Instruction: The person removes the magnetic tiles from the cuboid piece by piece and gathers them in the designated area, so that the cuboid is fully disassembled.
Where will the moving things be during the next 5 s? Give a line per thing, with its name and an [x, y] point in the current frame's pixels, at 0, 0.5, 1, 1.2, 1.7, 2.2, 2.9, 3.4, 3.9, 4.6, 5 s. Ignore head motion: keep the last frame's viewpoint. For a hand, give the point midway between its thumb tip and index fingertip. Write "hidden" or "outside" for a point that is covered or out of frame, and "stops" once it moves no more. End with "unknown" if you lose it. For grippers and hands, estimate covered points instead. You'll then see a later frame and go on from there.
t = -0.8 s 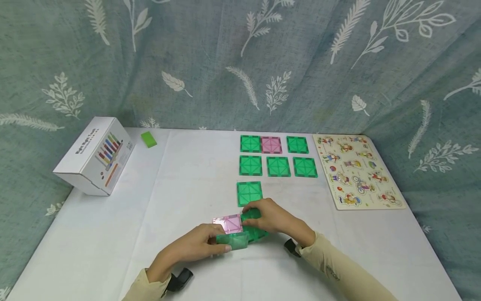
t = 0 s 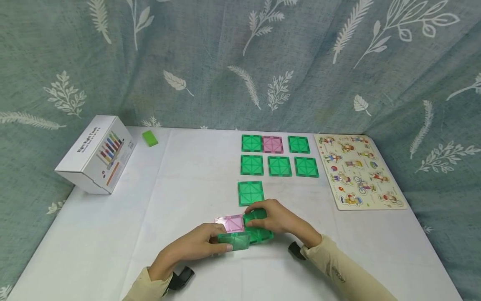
green square magnetic tile: [258, 227] [260, 229] [261, 229] [261, 230] [264, 222] [276, 201] [285, 193] stops
right hand: [236, 220] [239, 221] [241, 221] [241, 222] [247, 213] [264, 189] [277, 182] [276, 183] [276, 184] [270, 184] [235, 217]

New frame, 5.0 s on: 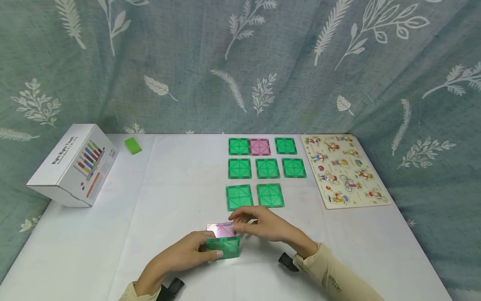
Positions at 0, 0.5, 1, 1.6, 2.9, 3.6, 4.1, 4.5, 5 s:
green square magnetic tile: [223, 247] [223, 251] [224, 250] [221, 252] [283, 214] [302, 191] stops
pink square magnetic tile: [222, 236] [222, 236] [223, 236] [223, 236] [227, 237] [229, 237] [231, 237] [232, 236] [239, 235]
left hand: [213, 252] [215, 254] [204, 240] [210, 236] [217, 240] [219, 239] [221, 239] [222, 238] [228, 237]
right hand: [223, 223] [212, 253] [213, 254] [210, 256] [274, 212] [295, 190] [290, 197] stops

